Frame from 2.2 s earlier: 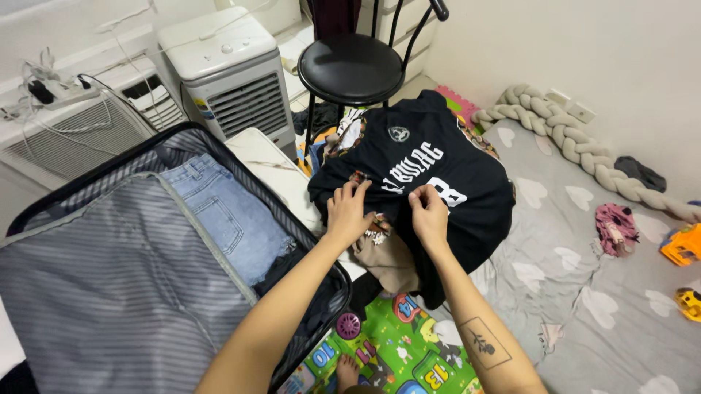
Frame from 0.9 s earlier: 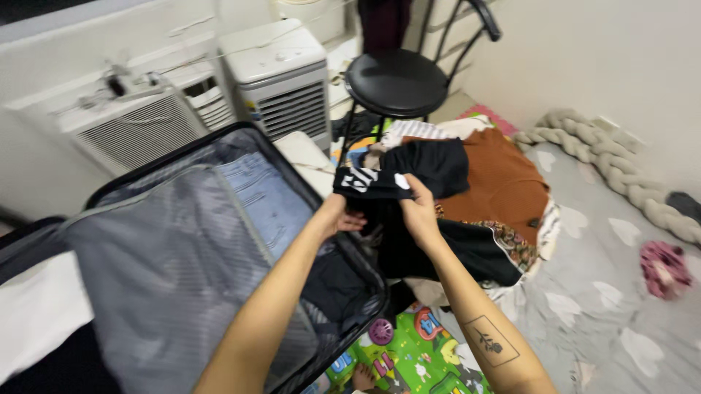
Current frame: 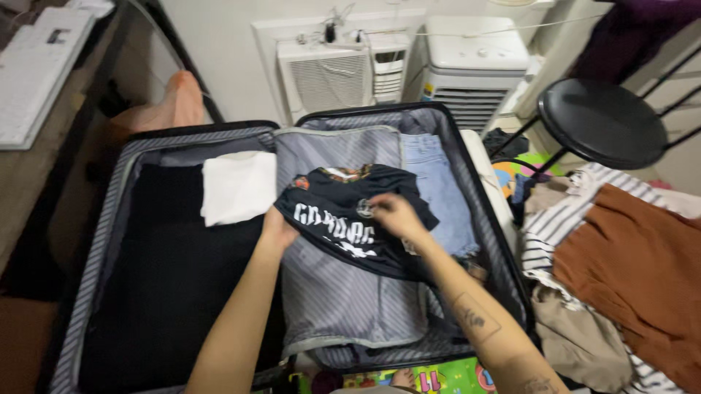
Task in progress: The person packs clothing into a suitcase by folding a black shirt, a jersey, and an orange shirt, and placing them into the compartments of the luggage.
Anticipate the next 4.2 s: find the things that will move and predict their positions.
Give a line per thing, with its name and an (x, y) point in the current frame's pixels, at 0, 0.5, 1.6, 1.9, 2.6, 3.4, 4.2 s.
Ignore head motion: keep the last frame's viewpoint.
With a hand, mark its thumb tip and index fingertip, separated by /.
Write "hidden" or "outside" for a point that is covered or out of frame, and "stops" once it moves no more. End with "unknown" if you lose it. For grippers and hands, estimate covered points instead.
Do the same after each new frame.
black number 28 jersey with patterned trim: (350, 219) (363, 227) (385, 204) (394, 204) (391, 224) stops
left hand: (289, 192)/(303, 188) (311, 213)/(318, 205) (361, 229)/(354, 222) (349, 209)/(346, 196) (355, 249)/(345, 219) (347, 252)/(345, 223) (340, 242)/(343, 229)
right hand: (373, 212)/(372, 203) (400, 201)/(412, 188) (436, 235)/(435, 237) (460, 221)/(447, 216) (463, 252)/(466, 235) (371, 256)/(369, 248) (375, 240)/(392, 251)

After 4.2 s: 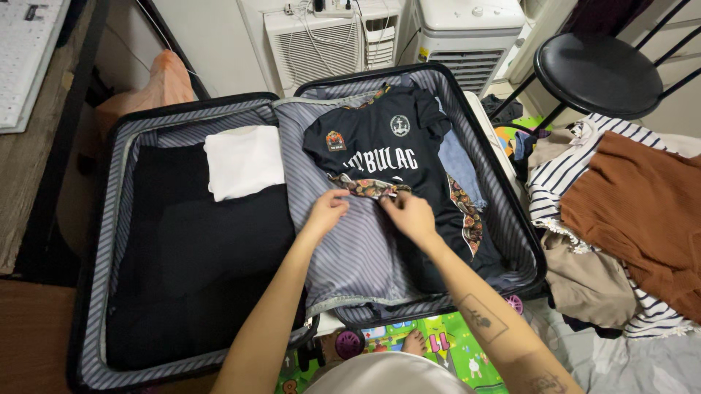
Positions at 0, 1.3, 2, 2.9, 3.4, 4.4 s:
black number 28 jersey with patterned trim: (396, 181) (401, 173) (379, 176) (377, 176) (387, 172) (398, 180)
left hand: (346, 206)/(348, 194) (325, 126)/(339, 127) (288, 109)/(264, 93) (296, 138)/(296, 112) (305, 113)/(286, 87) (328, 199)/(332, 196)
right hand: (382, 200)/(399, 210) (378, 199)/(373, 197) (344, 211)/(334, 214) (410, 116)/(427, 105) (460, 84)/(475, 74) (473, 197)/(474, 183)

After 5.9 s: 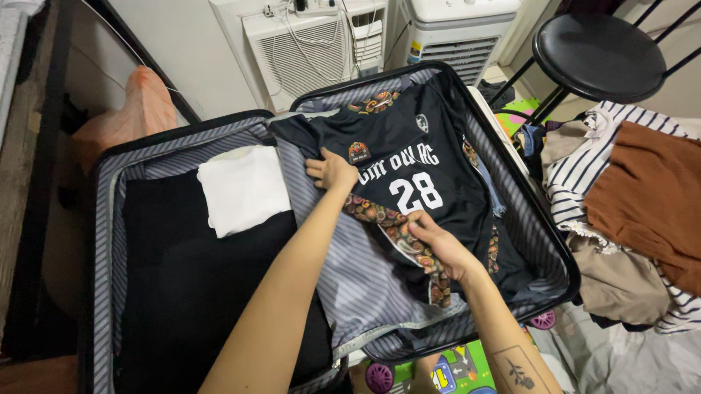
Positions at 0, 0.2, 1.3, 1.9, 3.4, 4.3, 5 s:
left hand: (349, 171)/(320, 150) (338, 163)/(322, 149) (391, 125)/(406, 94) (394, 237)/(381, 209) (428, 302)/(402, 251) (382, 189)/(376, 172) (329, 129)/(319, 117)
right hand: (410, 224)/(407, 225) (420, 224)/(414, 226) (433, 244)/(431, 242) (434, 257)/(430, 263) (450, 254)/(443, 246) (440, 243)/(450, 244) (398, 130)/(404, 128)

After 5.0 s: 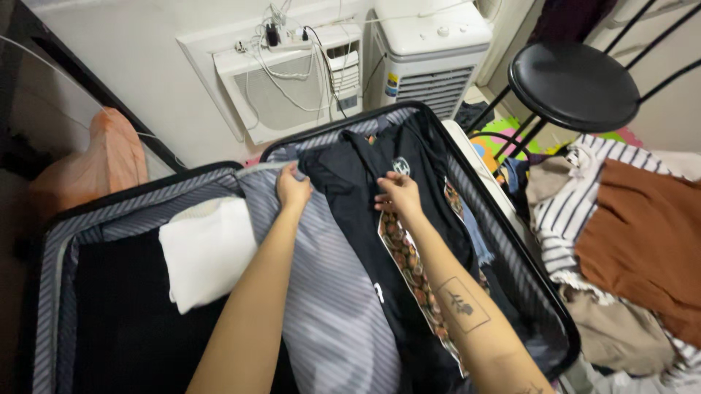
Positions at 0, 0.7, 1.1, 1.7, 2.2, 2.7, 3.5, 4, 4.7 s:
black number 28 jersey with patterned trim: (403, 241) (404, 235) (401, 235) (402, 242) (405, 244) (409, 243) (422, 240) (427, 243) (436, 237)
left hand: (307, 177)/(295, 164) (303, 152)/(301, 146) (340, 164)/(321, 157) (320, 167)/(299, 147) (363, 181)/(364, 162) (424, 252)/(420, 222) (419, 252)/(414, 225) (435, 186)/(434, 175) (453, 140)/(437, 137)
right hand: (380, 180)/(386, 176) (383, 181)/(386, 164) (352, 209)/(329, 193) (389, 238)/(386, 222) (486, 276)/(489, 270) (500, 293)/(503, 294) (539, 292)/(552, 285) (497, 292)/(508, 289) (497, 301)/(500, 291)

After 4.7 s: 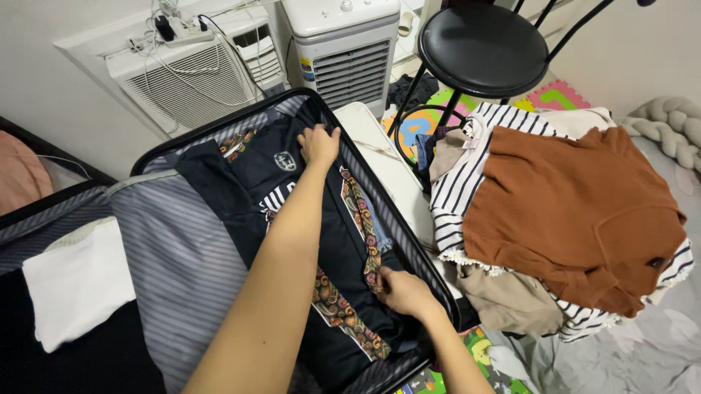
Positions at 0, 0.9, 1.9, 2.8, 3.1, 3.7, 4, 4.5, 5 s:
black number 28 jersey with patterned trim: (323, 235) (288, 252) (277, 252) (292, 249) (288, 244) (275, 244) (274, 243) (280, 245) (274, 242)
left hand: (340, 131)/(326, 128) (223, 146)/(226, 139) (204, 175)/(210, 173) (231, 194)/(233, 183) (231, 187)/(237, 187) (205, 190)/(175, 170) (221, 182)/(187, 156) (243, 213)/(236, 189) (219, 216)/(218, 202)
right hand: (378, 294)/(383, 283) (362, 312)/(360, 294) (346, 299)/(341, 297) (290, 142)/(287, 130) (276, 130)/(275, 129) (216, 159)/(208, 142) (212, 162)/(214, 162) (249, 138)/(256, 143) (243, 135)/(251, 119)

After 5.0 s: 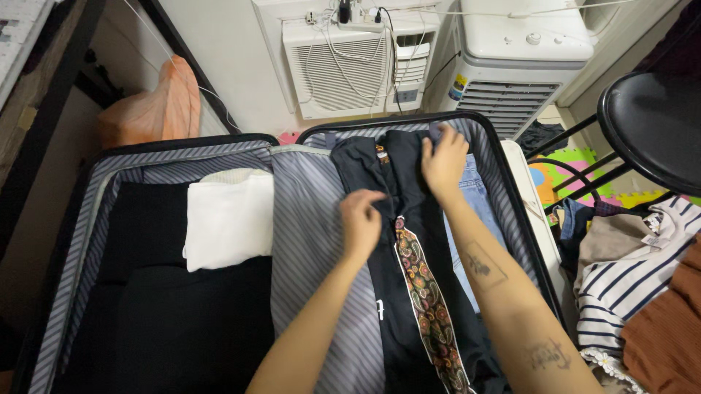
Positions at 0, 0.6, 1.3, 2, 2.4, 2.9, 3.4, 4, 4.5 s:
black number 28 jersey with patterned trim: (411, 254) (408, 256) (413, 273) (424, 271) (425, 265) (430, 270) (429, 274) (434, 278) (426, 264)
left hand: (374, 210)/(380, 196) (373, 196)/(384, 171) (404, 337)/(413, 338) outside outside outside/(456, 388) (446, 377)/(452, 361) outside (446, 373)/(452, 366)
right hand: (425, 140)/(438, 127) (385, 205)/(396, 202) (466, 330)/(473, 315) (516, 384)/(502, 377) (487, 366)/(499, 346) (504, 374)/(506, 366) outside/(516, 384) outside/(513, 393) outside/(508, 356)

